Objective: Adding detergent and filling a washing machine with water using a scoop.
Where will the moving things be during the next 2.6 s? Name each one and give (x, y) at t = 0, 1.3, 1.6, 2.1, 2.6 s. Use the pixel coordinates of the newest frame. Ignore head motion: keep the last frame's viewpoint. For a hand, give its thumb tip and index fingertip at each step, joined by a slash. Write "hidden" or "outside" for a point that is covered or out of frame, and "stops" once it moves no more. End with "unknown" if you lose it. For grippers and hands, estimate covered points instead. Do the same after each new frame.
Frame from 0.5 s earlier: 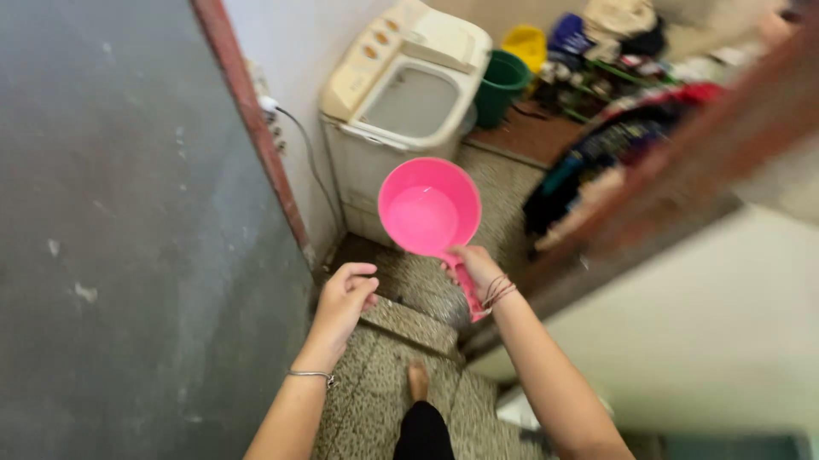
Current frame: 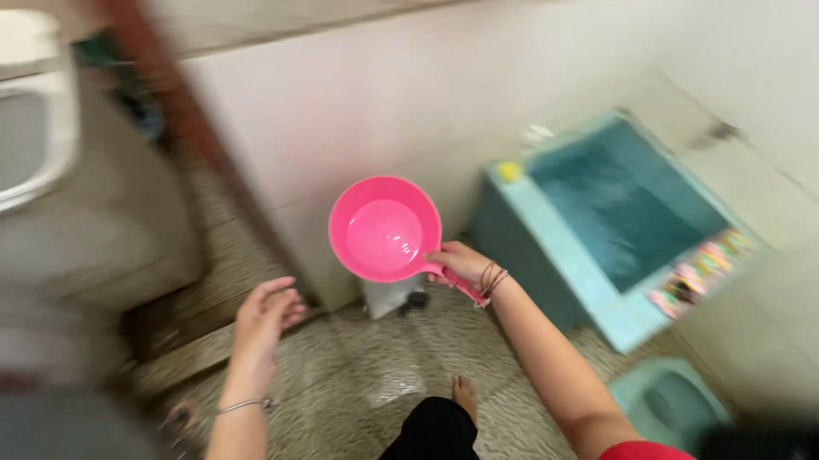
pink plastic water scoop: (389, 233) (587, 230) (595, 208) (472, 225) (227, 260)
left hand: (290, 293)/(292, 281) (447, 268)/(443, 263) (438, 252)/(436, 248) (272, 325)/(274, 315) outside/(64, 459)
right hand: (425, 258)/(423, 265) (589, 251)/(587, 262) (605, 237)/(606, 250) (491, 250)/(493, 263) (260, 270)/(266, 283)

